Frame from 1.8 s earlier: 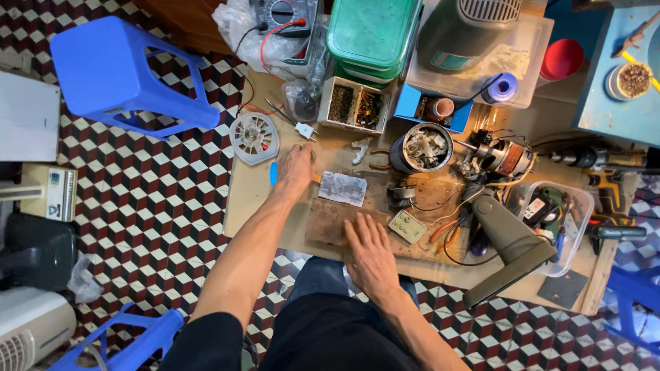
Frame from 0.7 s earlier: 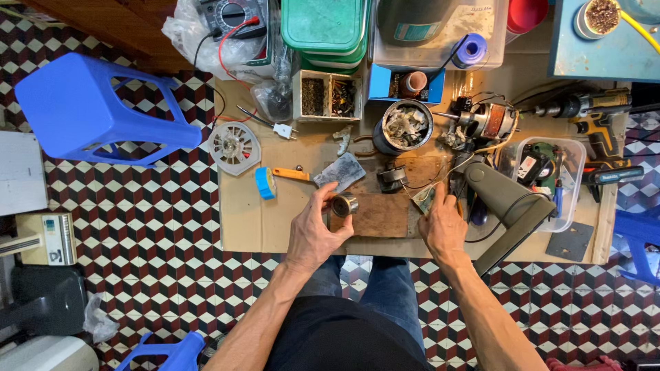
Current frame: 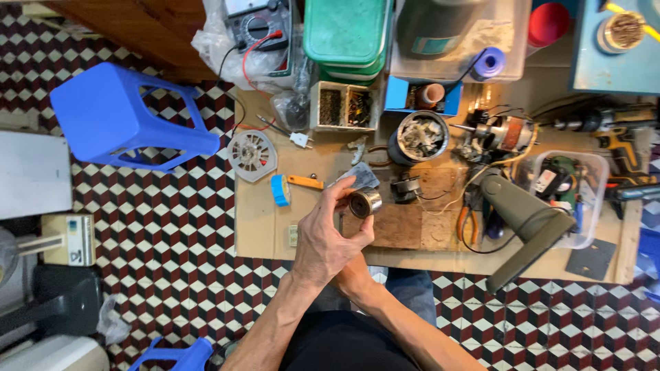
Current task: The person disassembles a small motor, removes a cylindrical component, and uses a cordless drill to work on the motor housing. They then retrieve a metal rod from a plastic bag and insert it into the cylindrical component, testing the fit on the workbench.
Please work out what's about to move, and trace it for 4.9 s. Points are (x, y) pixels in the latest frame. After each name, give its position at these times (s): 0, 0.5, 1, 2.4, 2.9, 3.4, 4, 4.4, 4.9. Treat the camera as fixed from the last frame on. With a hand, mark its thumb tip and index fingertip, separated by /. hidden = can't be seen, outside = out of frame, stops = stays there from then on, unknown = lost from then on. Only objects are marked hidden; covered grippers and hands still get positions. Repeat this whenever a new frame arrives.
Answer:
shiny metal cylindrical rotor: (364, 202) (492, 264) outside outside (604, 294) (635, 306) outside (652, 329) outside
small pale yellow labeled box: (295, 236) (312, 245) stops
green plastic bag of parts: hidden hidden hidden (546, 158) (546, 158) (558, 163) outside outside outside
left hand: (370, 220)/(350, 179) (480, 276)/(491, 239) outside/(634, 367) outside (591, 282)/(586, 273) unknown
right hand: (318, 249)/(321, 227) (523, 307)/(518, 283) outside (659, 277)/(646, 268) (565, 180)/(560, 150) (558, 176)/(553, 170) outside outside outside

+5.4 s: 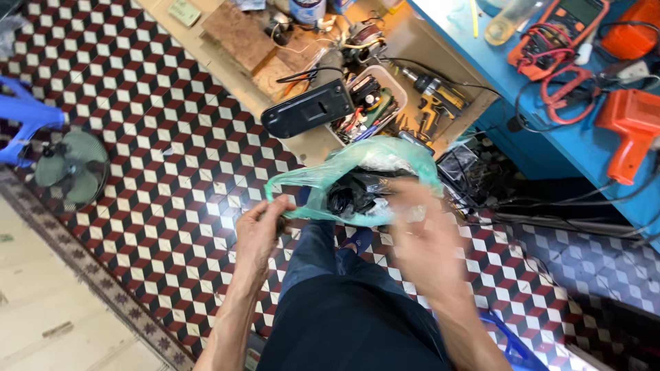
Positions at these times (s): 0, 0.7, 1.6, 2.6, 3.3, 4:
shiny metal cylindrical rotor: (351, 217) (319, 218) hidden hidden hidden hidden
left hand: (284, 199)/(293, 208) (346, 214)/(340, 198) (349, 208)/(350, 204) (333, 186)/(335, 184) (343, 170)/(344, 169) (350, 150)/(348, 149)
right hand: (411, 205)/(413, 189) (388, 180)/(392, 166) (389, 170)/(383, 159) (390, 157)/(383, 136) (399, 149)/(403, 141) (359, 179)/(357, 167)

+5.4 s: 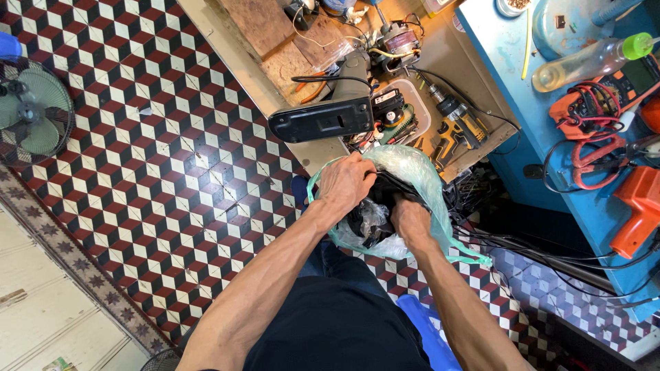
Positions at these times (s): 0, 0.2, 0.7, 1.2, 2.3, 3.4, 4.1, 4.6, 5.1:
shiny metal cylindrical rotor: hidden hidden hidden hidden (326, 200) (321, 198) (347, 167) (336, 168) (326, 181)
green plastic bag of parts: (387, 201) (386, 205) (382, 206) (380, 209) (365, 210) (363, 215) (373, 214) stops
left hand: (373, 176)/(372, 173) (376, 174)/(374, 172) (359, 182)/(358, 179) (352, 223)/(328, 209) (342, 193)/(336, 192) (339, 189)/(331, 191) (370, 173)/(367, 167) (358, 176)/(356, 170) (347, 186)/(336, 184)
right hand: (393, 207)/(392, 200) (393, 208)/(394, 188) (386, 205)/(386, 184) (375, 214)/(373, 202) (343, 195)/(339, 192) (328, 197)/(324, 188) (354, 182)/(351, 168) (370, 206)/(374, 205) (395, 196)/(398, 193)

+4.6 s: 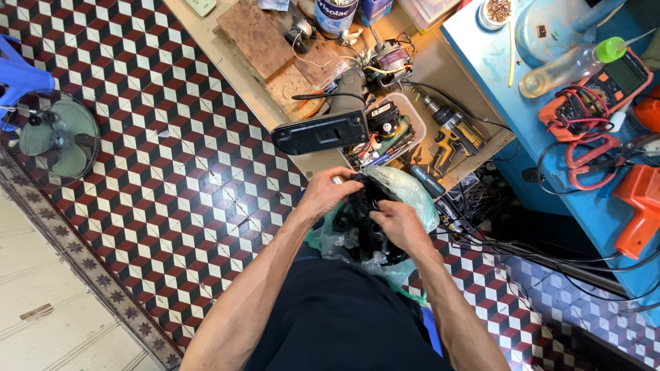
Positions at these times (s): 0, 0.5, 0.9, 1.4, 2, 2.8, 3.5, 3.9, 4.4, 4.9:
shiny metal cylindrical rotor: (337, 179) (328, 192) (333, 188) (336, 186) (334, 180) (297, 214) hidden hidden (319, 250) (316, 247)
green plastic bag of parts: (371, 225) (374, 227) (376, 226) (381, 218) (382, 224) (413, 248) (455, 290) (548, 348) (443, 256) (435, 225)
thin metal rod: hidden hidden hidden hidden (392, 217) (464, 310) outside outside (461, 305) (413, 266)
left hand: (359, 187)/(357, 181) (348, 196)/(338, 195) (353, 193)/(342, 187) (355, 191)/(343, 190) (357, 185)/(347, 172) (326, 213)/(319, 209) (497, 357)/(485, 338) outside (316, 236)/(327, 234) (310, 231)/(322, 235)
right hand: (373, 215)/(378, 215) (396, 205)/(399, 201) (358, 205)/(357, 198) (346, 197)/(346, 191) (404, 220)/(406, 215) (452, 261)/(443, 271) (481, 277)/(458, 285) (566, 368)/outside (449, 257)/(447, 269) (416, 224)/(409, 228)

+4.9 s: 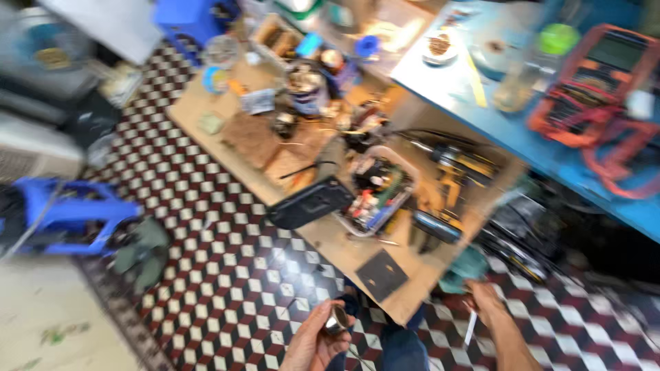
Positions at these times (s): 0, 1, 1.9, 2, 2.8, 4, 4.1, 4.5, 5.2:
shiny metal cylindrical rotor: (335, 321) outside outside hidden hidden outside outside hidden hidden
green plastic bag of parts: (464, 268) (456, 307) stops
thin metal rod: (471, 325) outside hidden hidden hidden hidden hidden hidden hidden
left hand: (323, 302)/(340, 304) outside unknown
right hand: (459, 269)/(453, 276) outside unknown

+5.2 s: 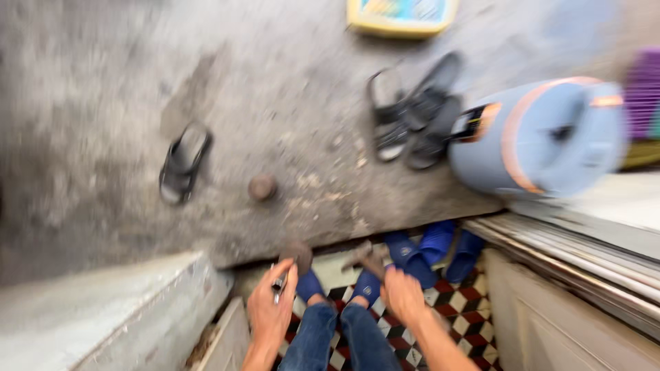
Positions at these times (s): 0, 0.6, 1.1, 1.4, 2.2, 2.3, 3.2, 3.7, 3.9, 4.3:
wooden-handled hammer with pointed head: (373, 268) outside outside outside outside outside outside outside outside outside
metal tube with round base: (290, 268) outside outside outside outside outside outside outside outside outside
left hand: (293, 271)/(288, 263) outside outside outside outside outside outside outside outside outside
right hand: (378, 283)/(388, 272) outside outside outside outside outside outside outside outside outside

